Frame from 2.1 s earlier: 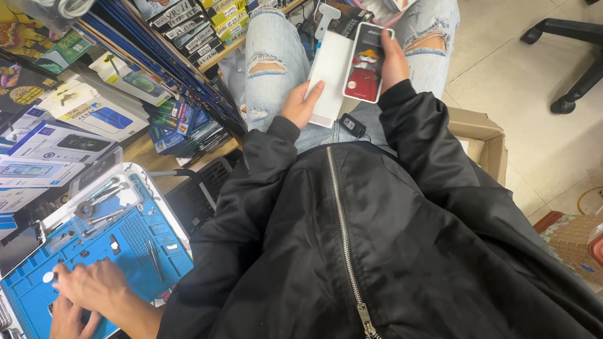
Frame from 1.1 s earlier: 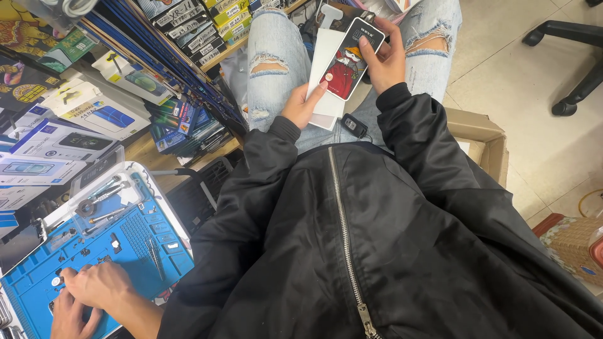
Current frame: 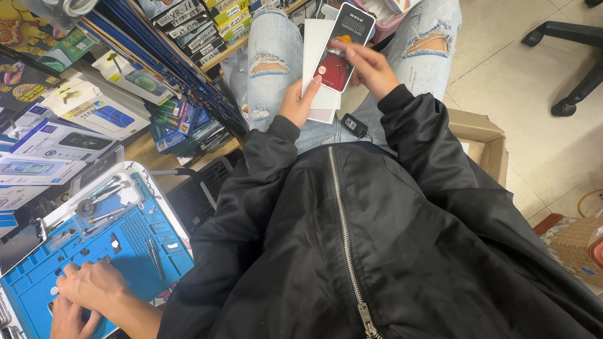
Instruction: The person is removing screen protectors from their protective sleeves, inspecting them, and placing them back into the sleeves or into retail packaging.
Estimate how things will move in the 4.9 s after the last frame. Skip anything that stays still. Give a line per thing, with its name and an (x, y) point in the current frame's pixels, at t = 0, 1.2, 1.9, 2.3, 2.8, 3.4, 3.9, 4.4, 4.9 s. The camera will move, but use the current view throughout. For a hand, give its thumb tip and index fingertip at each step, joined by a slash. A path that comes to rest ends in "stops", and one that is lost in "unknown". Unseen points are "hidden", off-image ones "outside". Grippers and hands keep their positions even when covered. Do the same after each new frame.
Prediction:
right hand: (348, 52)/(333, 45) (351, 48)/(335, 66) (354, 45)/(351, 20) (337, 68)/(326, 81) (358, 42)/(356, 66) (341, 65)/(328, 47) (336, 72)/(322, 71) (353, 48)/(363, 10) (334, 80)/(319, 63)

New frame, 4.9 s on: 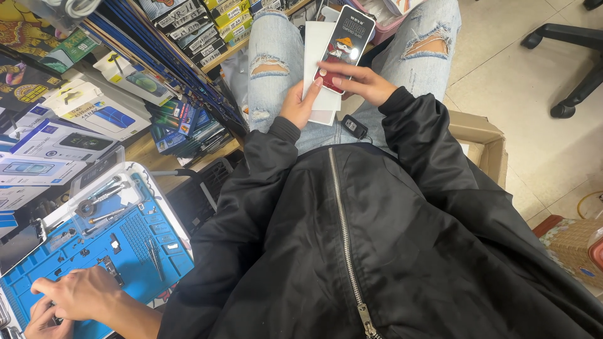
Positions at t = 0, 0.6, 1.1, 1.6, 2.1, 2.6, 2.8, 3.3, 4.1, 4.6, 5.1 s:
tempered glass screen protector with cartoon backing: (345, 50) (349, 54) (340, 47) (349, 52) (335, 43) (338, 46) (343, 49) (327, 40) (353, 51) (342, 75) (379, 31)
translucent white protective sleeve: (319, 68) (323, 70) (317, 66) (323, 69) (312, 64) (315, 65) (319, 67) (307, 62) (324, 70) (323, 102) (331, 108)
white plastic packaging tray with hang tab: (321, 76) (324, 79) (320, 75) (324, 79) (316, 74) (318, 75) (321, 76) (312, 72) (325, 80) (314, 64) (325, 66)
left hand: (321, 80)/(326, 89) (322, 83)/(327, 91) (317, 79)/(324, 83) (322, 83)/(328, 89) (313, 77)/(322, 76) (315, 78)/(323, 80) (318, 81)/(325, 87) (308, 74)/(316, 73) (327, 87)/(332, 88) (314, 75)/(319, 73) (329, 89)/(331, 84)
right hand: (334, 81)/(320, 64) (351, 51)/(356, 15) (334, 81)/(319, 75) (356, 47)/(365, 12) (339, 71)/(325, 63) (344, 61)/(331, 72) (361, 43)/(352, 30) (343, 64)/(329, 55) (354, 53)/(352, 52) (342, 69)/(336, 69) (384, 29)/(381, 31)

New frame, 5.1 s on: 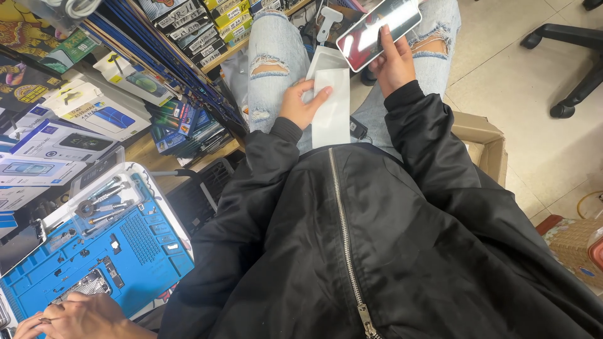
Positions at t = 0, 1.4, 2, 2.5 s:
tempered glass screen protector with cartoon backing: (379, 31) (351, 61) (325, 111) (337, 84)
translucent white protective sleeve: (331, 107) (329, 112) (324, 111) (337, 83)
white plastic packaging tray with hang tab: (325, 66) (322, 70) (323, 68) (314, 70)
left hand: (329, 89)/(330, 84) (328, 87)/(327, 93) (321, 81)/(317, 94) (321, 81)/(323, 84)
right hand: (383, 29)/(381, 31) (356, 50)/(372, 16) (334, 85)/(330, 74) (345, 65)/(344, 56)

